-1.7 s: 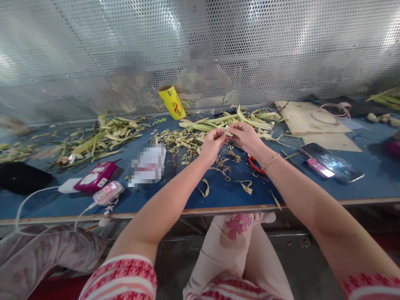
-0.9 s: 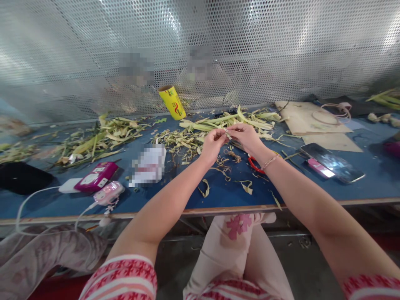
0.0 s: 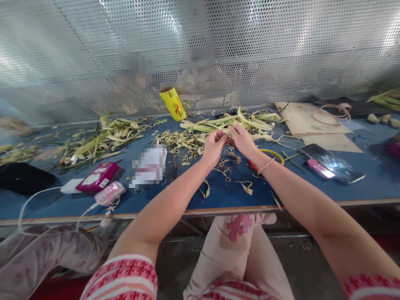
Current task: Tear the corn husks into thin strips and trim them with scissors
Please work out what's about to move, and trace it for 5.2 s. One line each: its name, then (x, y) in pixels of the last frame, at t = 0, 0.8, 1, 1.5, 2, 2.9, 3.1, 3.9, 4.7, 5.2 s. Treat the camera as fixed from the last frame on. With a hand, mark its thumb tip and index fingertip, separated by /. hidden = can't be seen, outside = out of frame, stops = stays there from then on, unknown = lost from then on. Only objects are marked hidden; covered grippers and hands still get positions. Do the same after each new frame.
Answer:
left hand: (228, 135)/(225, 133) (233, 140)/(228, 134) (228, 131)/(227, 136) (222, 127)/(220, 138) (224, 126)/(219, 136) (226, 128)/(220, 137) (225, 128)/(219, 138) (230, 130)/(225, 139) (226, 130)/(223, 136) (221, 130)/(221, 132)
right hand: (227, 127)/(230, 134) (231, 125)/(233, 130) (229, 127)/(232, 132) (223, 130)/(226, 135) (227, 123)/(232, 130) (231, 121)/(236, 128) (231, 120)/(232, 131) (227, 129)/(231, 136) (224, 126)/(231, 133) (226, 126)/(234, 132)

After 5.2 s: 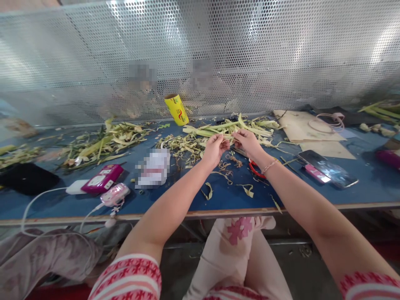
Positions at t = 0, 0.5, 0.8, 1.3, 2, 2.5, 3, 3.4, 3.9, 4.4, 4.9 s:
left hand: (223, 135)/(224, 137) (223, 141)/(218, 134) (226, 140)/(218, 133) (231, 136)/(229, 134) (226, 136)/(225, 139) (226, 138)/(226, 139) (228, 139)/(228, 138) (226, 137)/(227, 139) (227, 138)/(226, 141) (227, 140)/(228, 143) (229, 142)/(230, 145)
right hand: (228, 131)/(236, 137) (229, 133)/(235, 135) (229, 133)/(235, 134) (228, 135)/(232, 135) (227, 143)/(228, 134) (226, 139)/(227, 137) (228, 138)/(230, 138) (228, 139)/(231, 133) (230, 137)/(232, 133) stops

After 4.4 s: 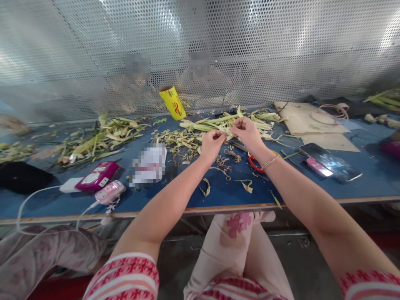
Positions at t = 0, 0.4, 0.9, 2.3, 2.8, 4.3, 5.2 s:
right hand: (228, 128)/(234, 125) (226, 129)/(233, 128) (227, 124)/(227, 131) (226, 129)/(230, 131) (229, 127)/(230, 131) (223, 136)/(228, 135) (226, 131)/(231, 131)

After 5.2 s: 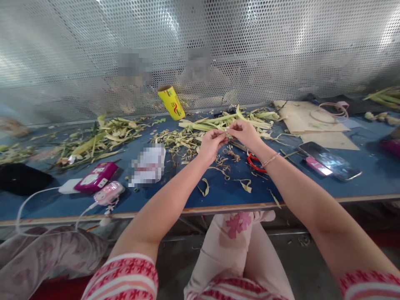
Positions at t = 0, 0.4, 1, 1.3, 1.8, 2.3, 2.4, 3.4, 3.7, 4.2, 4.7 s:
left hand: (227, 134)/(223, 134) (227, 133)/(222, 134) (224, 134)/(220, 134) (221, 133)/(219, 133) (224, 132)/(221, 128) (223, 129)/(219, 127) (223, 129)/(218, 129) (223, 127)/(221, 129) (222, 127)/(220, 129) (223, 128)/(221, 130) (228, 132)/(227, 133)
right hand: (224, 130)/(229, 131) (223, 132)/(226, 132) (226, 133)/(222, 134) (228, 134)/(221, 134) (227, 131)/(220, 130) (226, 129)/(219, 128) (226, 129)/(219, 127) (226, 128)/(218, 127) (226, 130)/(215, 128) (226, 127)/(220, 127) (226, 126)/(227, 131)

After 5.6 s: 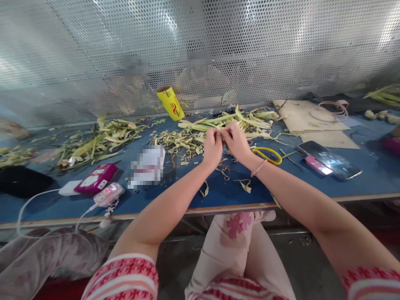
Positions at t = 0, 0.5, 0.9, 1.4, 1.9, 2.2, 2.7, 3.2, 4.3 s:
right hand: (221, 130)/(226, 134) (220, 126)/(224, 132) (221, 126)/(224, 133) (217, 130)/(224, 135) (221, 127)/(228, 133) (226, 122)/(232, 131) stops

